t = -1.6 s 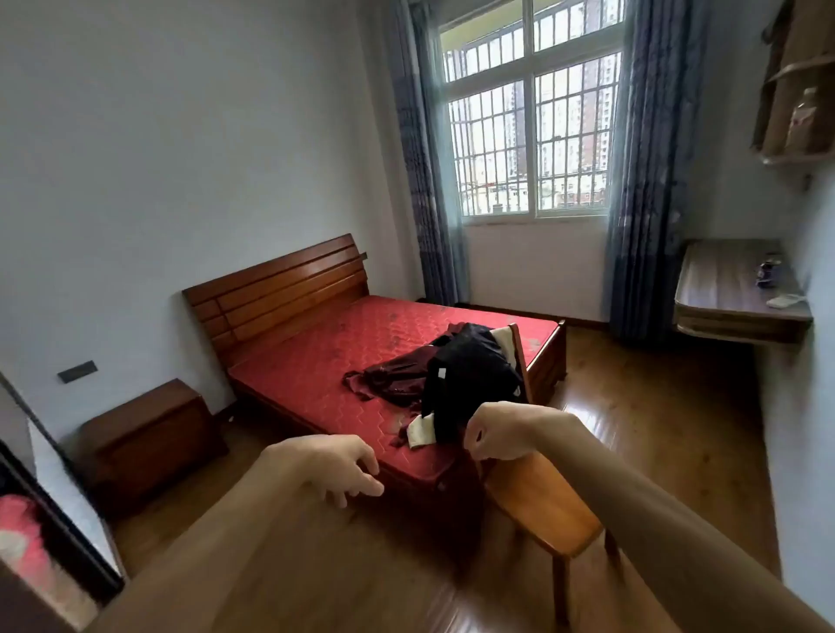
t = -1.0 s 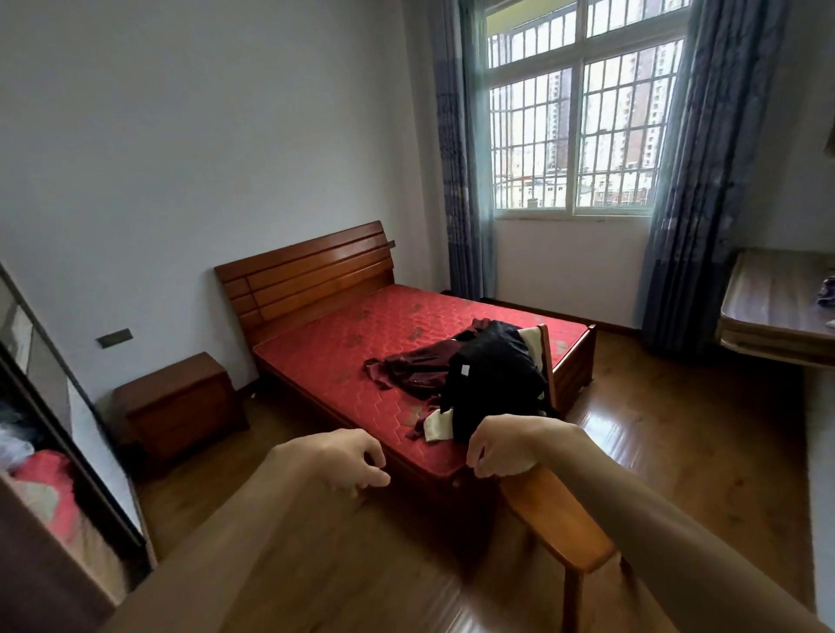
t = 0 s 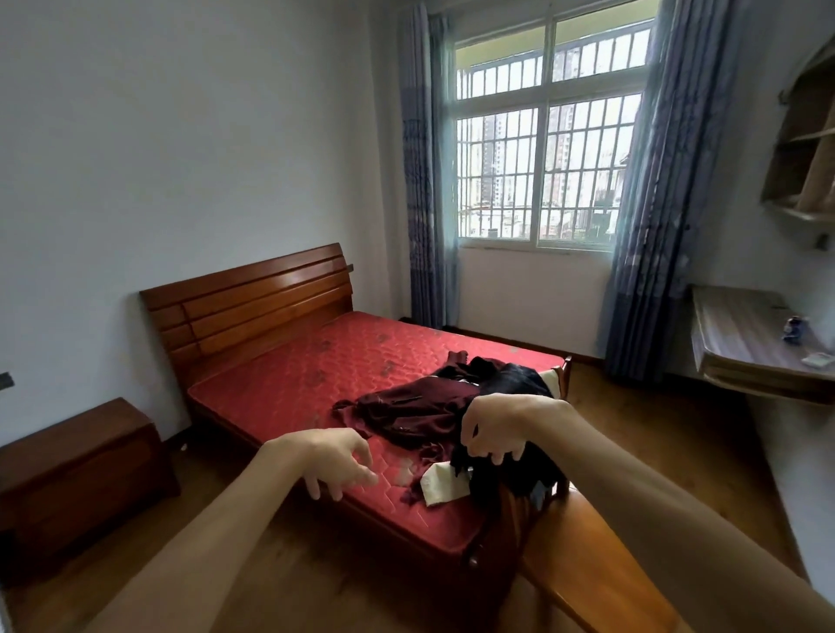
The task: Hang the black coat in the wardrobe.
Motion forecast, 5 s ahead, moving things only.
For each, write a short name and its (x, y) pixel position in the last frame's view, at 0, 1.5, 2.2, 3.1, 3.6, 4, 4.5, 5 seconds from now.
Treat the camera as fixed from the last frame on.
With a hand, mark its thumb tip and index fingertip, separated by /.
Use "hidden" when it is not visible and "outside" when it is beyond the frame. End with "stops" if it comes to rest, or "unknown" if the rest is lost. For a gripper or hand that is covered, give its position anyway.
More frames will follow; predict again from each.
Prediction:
black coat: (511, 392) (511, 392) (511, 392) (511, 392) (507, 418) (507, 399) (500, 358) (469, 295)
left hand: (377, 477)/(373, 460) (393, 355)/(392, 360) (446, 355)/(449, 359) (503, 362)/(508, 368) (498, 400)/(529, 395) (499, 377)/(532, 366) (487, 320)/(489, 316) (466, 248)/(463, 242)
right hand: (482, 443)/(472, 453) (435, 346)/(436, 347) (497, 357)/(500, 361) (522, 388)/(532, 392) (514, 395)/(524, 429) (521, 374)/(542, 384) (482, 305)/(497, 293) (475, 311)/(487, 340)

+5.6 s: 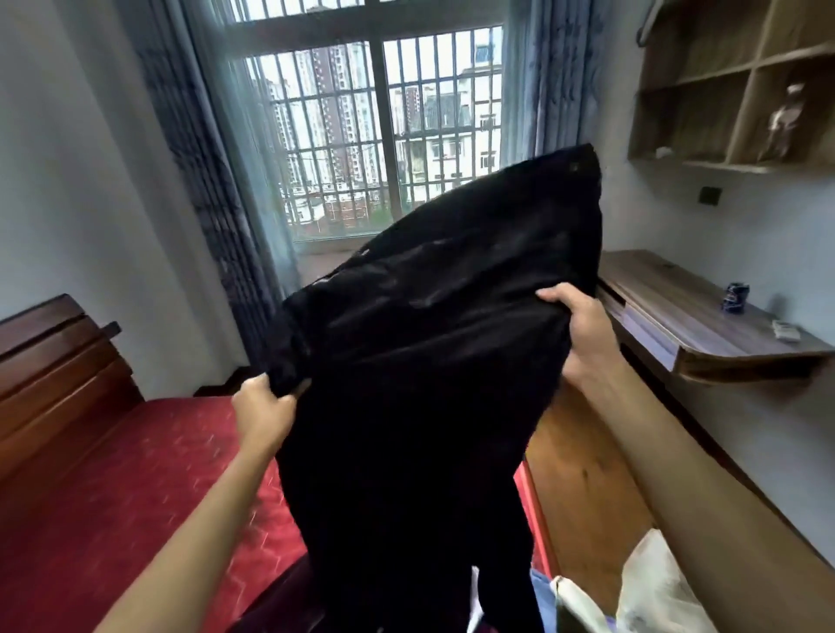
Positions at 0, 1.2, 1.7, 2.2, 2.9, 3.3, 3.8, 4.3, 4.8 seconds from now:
black coat: (417, 392) (460, 457) (414, 456) (467, 501) (405, 515) (320, 582) outside outside hidden
left hand: (307, 381)/(291, 392) (472, 290)/(461, 285) (330, 361)/(319, 361) (463, 407)/(458, 346) (345, 380)/(381, 320) (229, 505)/(279, 445) outside/(361, 550) outside unknown
right hand: (532, 296)/(524, 286) (506, 508)/(497, 489) (528, 370)/(520, 345) (476, 392)/(457, 357) (432, 572)/(427, 536) (439, 465)/(445, 445) (481, 594)/(447, 556) unknown

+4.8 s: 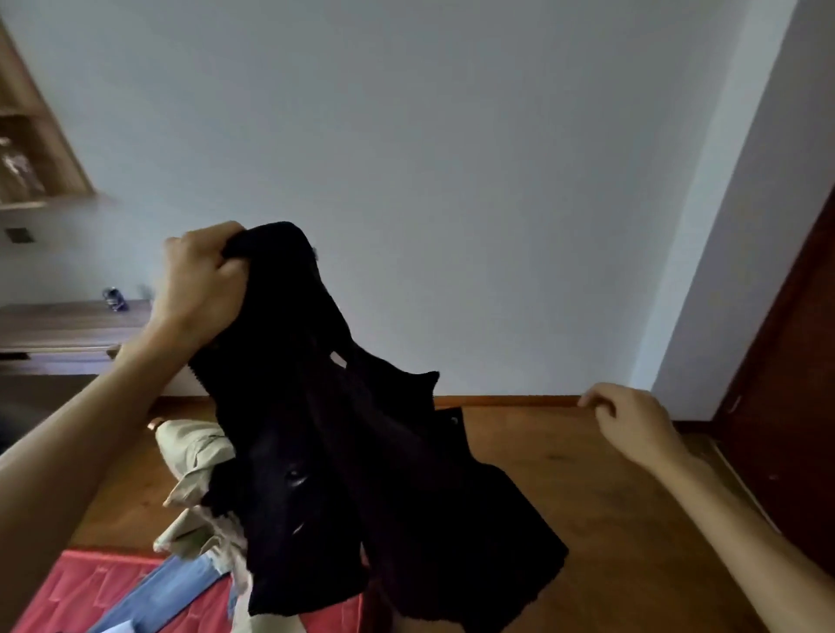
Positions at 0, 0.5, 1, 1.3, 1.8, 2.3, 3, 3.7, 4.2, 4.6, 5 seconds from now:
black coat: (352, 457) (511, 454) (614, 406) (704, 405) outside outside hidden hidden hidden hidden hidden
left hand: (234, 259)/(243, 267) (491, 257)/(512, 257) (573, 256)/(569, 259) (652, 284)/(619, 282) outside/(823, 299) outside unknown
right hand: (607, 407)/(580, 410) (550, 441)/(533, 407) (794, 430)/(799, 441) outside outside outside unknown

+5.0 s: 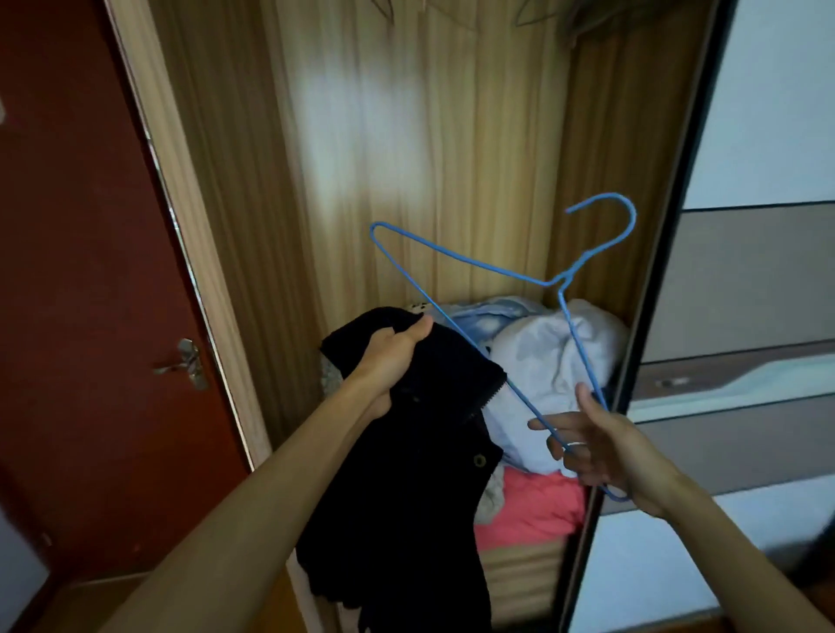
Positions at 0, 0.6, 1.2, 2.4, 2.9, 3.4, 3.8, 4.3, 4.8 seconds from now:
black coat: (404, 489) outside outside (401, 622) (392, 614) (478, 577) (493, 573) (511, 471) (462, 316)
blue wire hanger: (522, 326) (805, 519) (716, 565) (586, 503) (512, 518) (497, 454) (538, 450) (542, 301) (491, 131)
left hand: (435, 317)/(436, 344) (565, 450)/(562, 466) (654, 484)/(600, 485) (553, 431)/(516, 414) (432, 441)/(422, 432) (437, 403)/(415, 403) (466, 404)/(440, 400) (506, 288)/(488, 293) (474, 174)/(466, 171)
right hand: (577, 391)/(530, 432) outside outside outside (588, 517)/(578, 499) (580, 379)/(622, 395) (654, 387)/(664, 396) (646, 348)/(579, 326) (501, 199)/(502, 187)

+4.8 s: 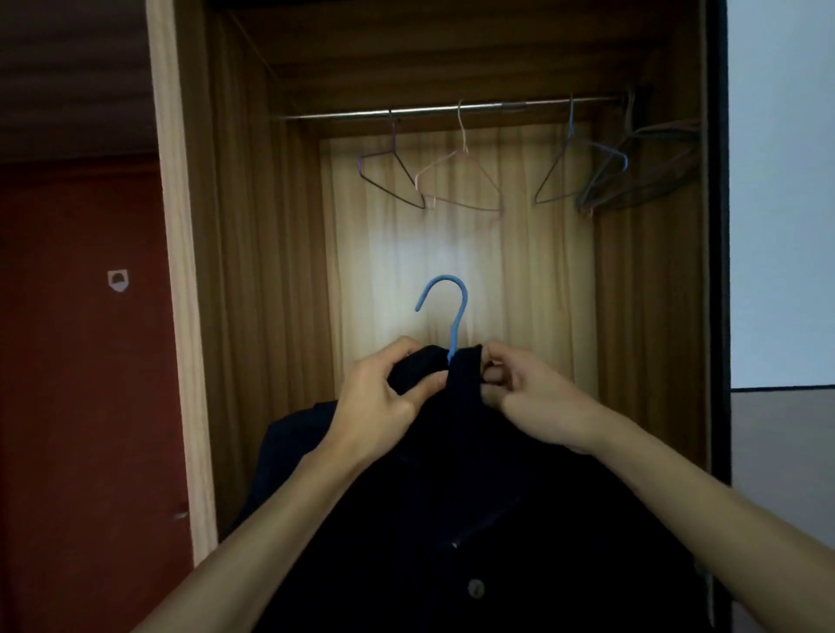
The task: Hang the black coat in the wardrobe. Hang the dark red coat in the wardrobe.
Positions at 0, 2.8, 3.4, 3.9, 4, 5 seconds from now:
black coat: (457, 516) (324, 344) (336, 377) (336, 377) (336, 377) hidden
blue wire hanger: (454, 333) (317, 146) (317, 146) hidden hidden hidden
left hand: (442, 371)/(434, 367) (295, 256)/(297, 254) (262, 452)/(271, 420) outside outside unknown
right hand: (480, 393)/(475, 383) (358, 266)/(355, 278) (372, 416)/(364, 411) outside/(268, 620) outside unknown

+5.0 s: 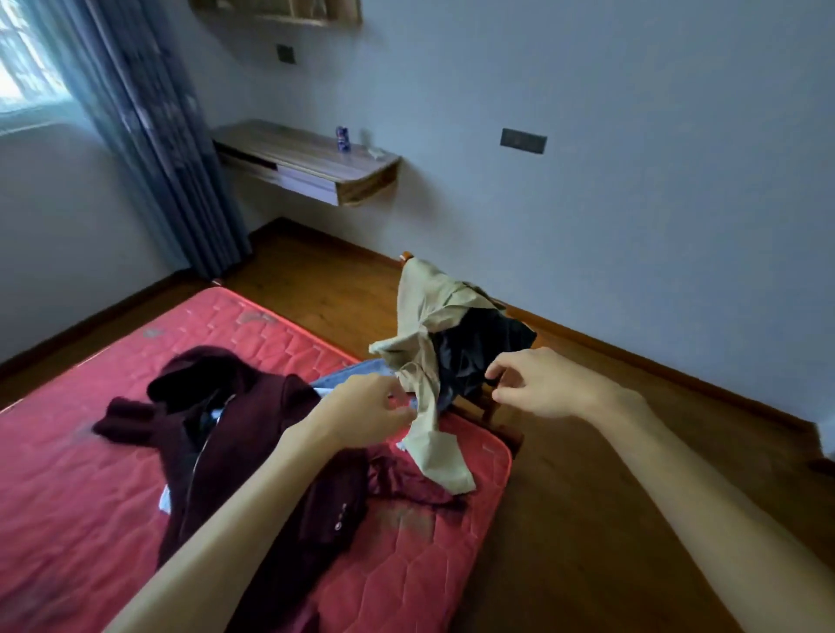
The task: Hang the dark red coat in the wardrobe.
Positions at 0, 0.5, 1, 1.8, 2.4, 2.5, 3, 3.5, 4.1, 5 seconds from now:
dark red hooded coat: (254, 476) (254, 476) (254, 476) (254, 476) (260, 483) (268, 481) (264, 465) (280, 429) (247, 333) (269, 330)
left hand: (409, 409)/(393, 414) (311, 403)/(301, 403) (329, 435)/(319, 441) (330, 508)/(310, 503) (306, 488)/(298, 490) (294, 470)/(279, 485) (290, 468)/(281, 461) (299, 424)/(278, 412) (214, 335)/(129, 320) (187, 185)/(204, 189)
right hand: (492, 389)/(483, 375) (376, 360)/(367, 354) (378, 398)/(367, 397) (336, 489)/(350, 463) (365, 500)/(348, 504) (381, 525)/(367, 532) (306, 434)/(335, 434) (271, 389)/(274, 401) (245, 239)/(209, 227) (287, 246)/(313, 238)

